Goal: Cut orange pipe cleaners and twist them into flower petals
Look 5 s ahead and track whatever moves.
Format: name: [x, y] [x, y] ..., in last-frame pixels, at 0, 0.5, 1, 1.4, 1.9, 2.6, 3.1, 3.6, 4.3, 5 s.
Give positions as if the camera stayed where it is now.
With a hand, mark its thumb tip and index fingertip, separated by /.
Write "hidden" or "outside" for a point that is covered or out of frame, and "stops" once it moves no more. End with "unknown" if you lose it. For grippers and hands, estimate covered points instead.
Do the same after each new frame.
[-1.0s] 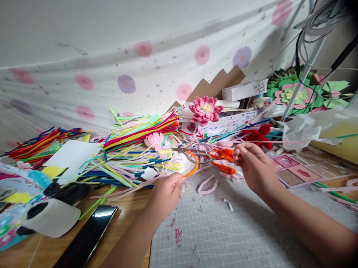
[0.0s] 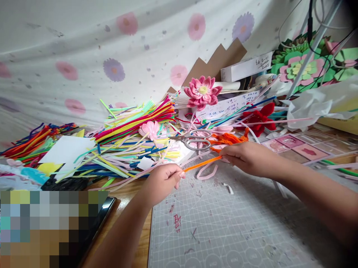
short orange pipe cleaner: [202, 164] [201, 155] [200, 164] [201, 167] [202, 172] [204, 181] [222, 193] [222, 192] [220, 193] [221, 199]
left hand: [184, 175]/[182, 187] [190, 174]/[191, 184] [203, 178]/[206, 186] [204, 179]/[207, 189] [209, 186]/[211, 198] [216, 196]/[223, 209] [227, 216]/[216, 240] [218, 213]/[195, 221] [210, 215]/[188, 222] [208, 205]/[201, 222]
right hand: [226, 158]/[228, 164] [221, 156]/[222, 162] [207, 173]/[211, 178] [206, 173]/[212, 173] [206, 176]/[210, 178] [209, 190]/[214, 191] [227, 203]/[208, 191] [224, 194]/[223, 186] [222, 195]/[216, 176] [222, 200]/[204, 197]

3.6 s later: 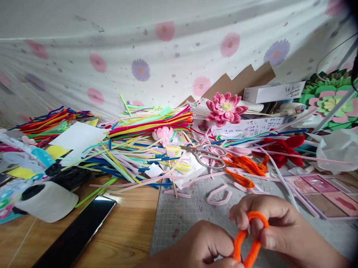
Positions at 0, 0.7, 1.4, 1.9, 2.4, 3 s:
short orange pipe cleaner: [250, 237] [246, 236] [245, 244] [238, 228] [239, 232] [196, 263]
left hand: outside/[214, 267] [234, 265]/[203, 264] [228, 248]/outside [224, 240]/[214, 263] [221, 239]/[204, 255] [170, 247]/[169, 253]
right hand: [262, 248]/[261, 236] [253, 243]/[251, 218] [248, 247]/[229, 239] [255, 230]/[249, 234] unknown

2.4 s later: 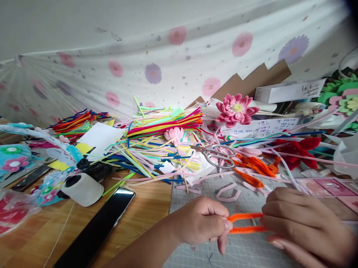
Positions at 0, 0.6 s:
short orange pipe cleaner: [247, 223] [208, 245]
left hand: [230, 227]/[216, 239] [186, 231]/[184, 236]

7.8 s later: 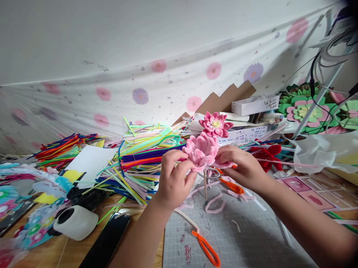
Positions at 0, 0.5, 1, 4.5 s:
multicolored pipe cleaner bundle: [154, 158] [154, 158] [154, 158] [159, 148]
left hand: [191, 168]/[194, 168] [191, 167]/[192, 166] [193, 174]/[184, 167] [173, 157]/[179, 156]
right hand: [220, 166]/[219, 167] [215, 171]/[212, 159] [213, 167]/[223, 153] [222, 177]/[213, 166]

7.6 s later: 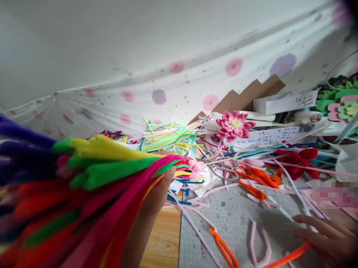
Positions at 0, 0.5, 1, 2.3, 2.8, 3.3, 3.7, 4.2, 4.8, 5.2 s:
multicolored pipe cleaner bundle: hidden [179, 125] [214, 159] [241, 181] [239, 184] [243, 183] [249, 184] [251, 186] [241, 183] [237, 179]

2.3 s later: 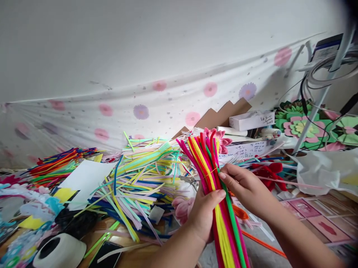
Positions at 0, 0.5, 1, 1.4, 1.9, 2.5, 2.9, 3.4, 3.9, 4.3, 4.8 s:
multicolored pipe cleaner bundle: [220, 208] [219, 212] [223, 211] [228, 212] [229, 216] [220, 213] [216, 208] [218, 204] [220, 209] [222, 209] [225, 211]
left hand: [223, 190]/[216, 170] [205, 180]/[207, 172] [219, 183]/[208, 168] [233, 190]/[225, 168] [230, 189]/[229, 173] [219, 188]/[212, 164] [211, 187]/[210, 165] [211, 195]/[216, 177] [209, 195]/[211, 225] [207, 195]/[211, 225] [215, 204]/[222, 182]
right hand: [219, 172]/[226, 185] [215, 183]/[218, 189] [224, 172]/[219, 161] [234, 167]/[233, 166] [241, 165]/[239, 168] [236, 168]/[233, 168] [237, 172]/[228, 165] [245, 168]/[248, 174] [257, 163]/[249, 147] [261, 166]/[252, 153] [266, 170]/[266, 174]

